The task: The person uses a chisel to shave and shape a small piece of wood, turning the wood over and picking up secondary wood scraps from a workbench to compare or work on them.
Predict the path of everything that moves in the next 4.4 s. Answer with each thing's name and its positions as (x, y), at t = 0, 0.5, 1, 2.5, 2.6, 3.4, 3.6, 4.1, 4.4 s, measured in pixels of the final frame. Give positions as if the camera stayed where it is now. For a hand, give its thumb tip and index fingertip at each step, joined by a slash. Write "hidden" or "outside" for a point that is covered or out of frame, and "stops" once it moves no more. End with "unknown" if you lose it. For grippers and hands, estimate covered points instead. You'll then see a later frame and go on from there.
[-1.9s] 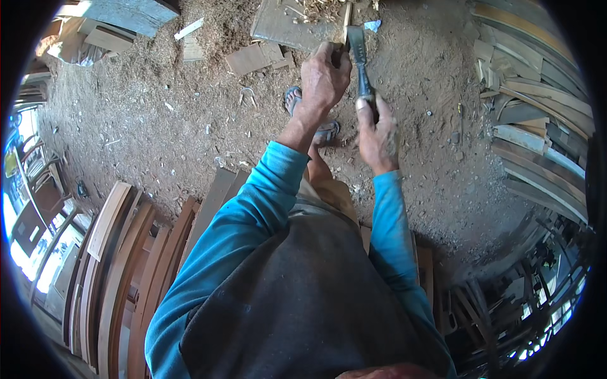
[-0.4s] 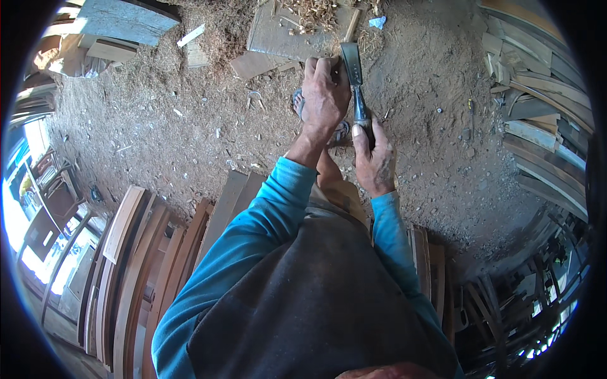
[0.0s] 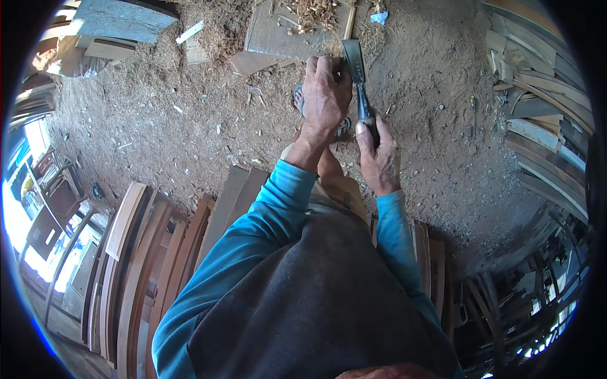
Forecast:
wide chisel with dark handle: (360, 88) (361, 68) (367, 72) (367, 54) (368, 53) (358, 77) (359, 53) (359, 70) (362, 52)
thin flat wooden stick: (348, 30) (347, 34) (348, 33) (350, 39) (351, 37) (346, 25) (348, 46) (346, 24) (346, 39)
right hand: (360, 124)/(364, 111) (359, 104)/(365, 94) (371, 107)/(374, 95) (365, 85)/(373, 81) (366, 85)/(373, 81) (358, 111)/(370, 102) (357, 87)/(372, 82) (360, 103)/(367, 96) (362, 88)/(369, 82)

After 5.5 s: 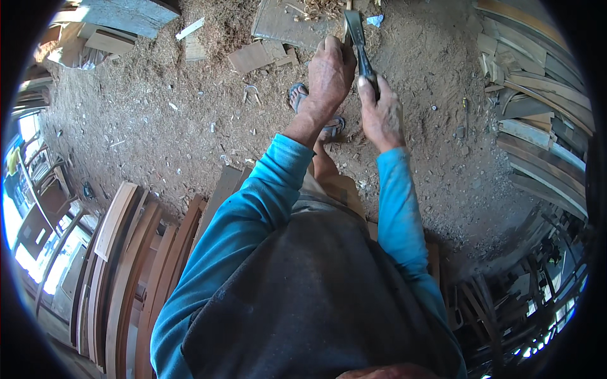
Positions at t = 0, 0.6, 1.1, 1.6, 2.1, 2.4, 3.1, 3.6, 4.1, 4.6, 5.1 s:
wide chisel with dark handle: (360, 50) (360, 49) (360, 60) (361, 53) (361, 35) (371, 49) (359, 51) (362, 61) (364, 37) (362, 45) (357, 45)
thin flat wooden stick: (347, 27) (348, 26) (350, 15) (349, 25) (348, 27) (345, 24) (349, 22) (353, 14) (353, 21) (348, 22) (348, 21)
left hand: (349, 51)/(338, 51) (349, 51)/(338, 50) (349, 50)/(339, 49) (345, 44)/(335, 46) (345, 46)/(336, 48) (339, 43)/(335, 48) (345, 48)/(341, 50) (342, 50)/(340, 52) (344, 46)/(340, 49) stops
right hand: (362, 76)/(365, 75) (362, 76)/(365, 73) (365, 86)/(363, 86) (366, 82)/(363, 86) (363, 62)/(364, 71) (373, 79)/(367, 85) (364, 80)/(364, 81) (365, 90)/(365, 91) (365, 66)/(365, 73) (364, 74)/(364, 81) (360, 74)/(359, 81)

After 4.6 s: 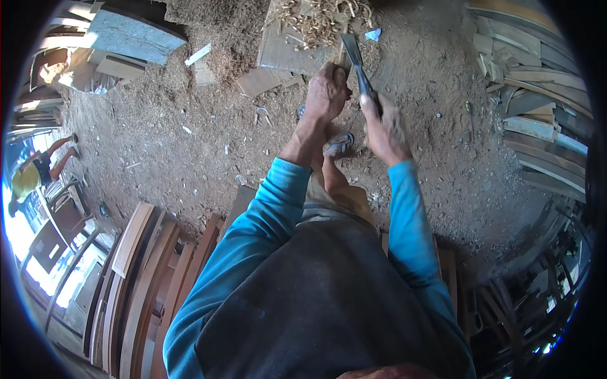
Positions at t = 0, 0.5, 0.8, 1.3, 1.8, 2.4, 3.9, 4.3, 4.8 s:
wide chisel with dark handle: (359, 69) (355, 70) (360, 59) (360, 59) (396, 138) hidden (442, 33) (393, 58) (370, 96)
thin flat wooden stick: (343, 53) (343, 52) (351, 53) (350, 57) (306, 40) outside outside outside hidden
rectangular tan block (whetstone): hidden hidden hidden hidden hidden outside (313, 23) (306, 20) (289, 14)
left hand: (343, 70)/(345, 76) (340, 68)/(339, 79) (343, 69)/(342, 79) (337, 75)/(345, 83) (301, 69)/(315, 77) outside (295, 37)/(282, 33) outside (302, 33)/(318, 45)
right hand: (363, 97)/(364, 103) (360, 97)/(360, 102) (364, 87)/(363, 94) (368, 85)/(366, 96) (395, 163)/(396, 168) (398, 189)/(404, 196) (459, 99)/(428, 82) (404, 114)/(421, 84) (382, 140)/(394, 106)

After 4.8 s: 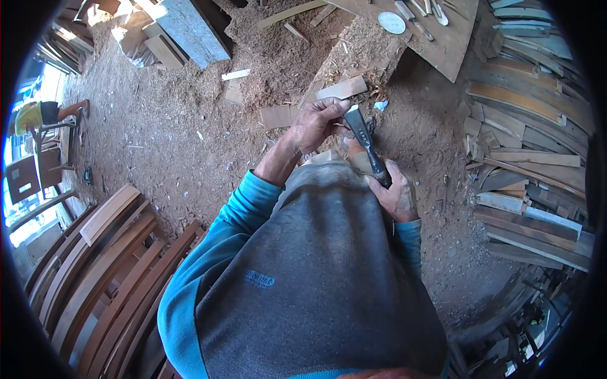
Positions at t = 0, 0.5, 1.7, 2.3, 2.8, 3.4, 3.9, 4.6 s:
wide chisel with dark handle: (369, 150) (394, 138) (366, 133) (376, 111) (376, 108) (376, 102) (378, 111) (372, 126)
rectangular tan block (whetstone): (341, 90) (340, 91) (356, 103) (356, 108) (356, 107) (356, 109) (362, 110) (362, 109)
left hand: (345, 104)/(350, 113) (324, 110)/(319, 87) (343, 105)/(359, 108) (341, 106)/(357, 109) (343, 106)/(358, 107) (342, 107)/(357, 109) (348, 110)/(365, 117) (351, 111)/(360, 121)
right hand: (370, 177)/(381, 159) (381, 161)/(389, 152) (377, 145)/(372, 127) (382, 132)/(376, 114) (383, 123)/(376, 106) (383, 122)/(375, 105) (379, 132)/(380, 116) (373, 143)/(377, 132)

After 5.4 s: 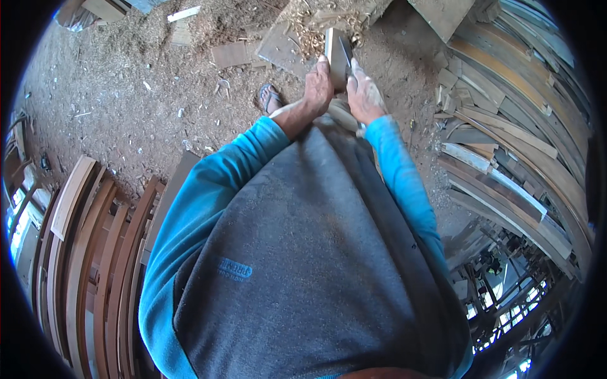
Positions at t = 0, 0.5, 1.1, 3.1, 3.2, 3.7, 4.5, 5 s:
wide chisel with dark handle: (350, 63) (343, 77) (338, 86) (345, 57) (332, 77) (340, 64) (345, 65) (341, 73)
right hand: (341, 84)/(344, 65) (346, 92)/(348, 72) (343, 98)/(345, 80) (336, 79)/(344, 58) (334, 85)/(338, 66) (338, 84)/(338, 67) (342, 87)/(344, 70) (344, 87)/(347, 74)

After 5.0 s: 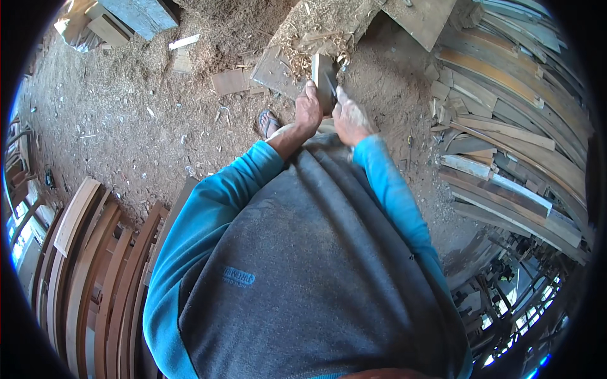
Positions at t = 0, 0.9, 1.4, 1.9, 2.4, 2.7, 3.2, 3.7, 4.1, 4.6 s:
wide chisel with dark handle: (336, 93) (338, 86) (339, 92) (345, 81) (342, 78) (338, 82) (339, 81) (335, 83) (329, 85) (326, 94)
rectangular tan block (whetstone): (323, 81) (325, 81) (321, 81) (316, 79) (313, 82) stops
left hand: (311, 84)/(321, 90) (310, 83)/(319, 94) (306, 77)/(320, 92) (303, 75)/(315, 87) (293, 77)/(310, 85) (295, 81)/(308, 88) (293, 82)/(306, 86) (296, 83)/(311, 86) (295, 82)/(310, 87) (298, 87)/(313, 90)
right hand: (338, 105)/(341, 93) (335, 109)/(336, 93) (342, 105)/(339, 85) (353, 98)/(342, 79) (353, 95)/(339, 80) (351, 99)/(336, 84) (348, 101)/(336, 82) (344, 102)/(334, 83) (341, 101)/(332, 80) (341, 108)/(334, 87)

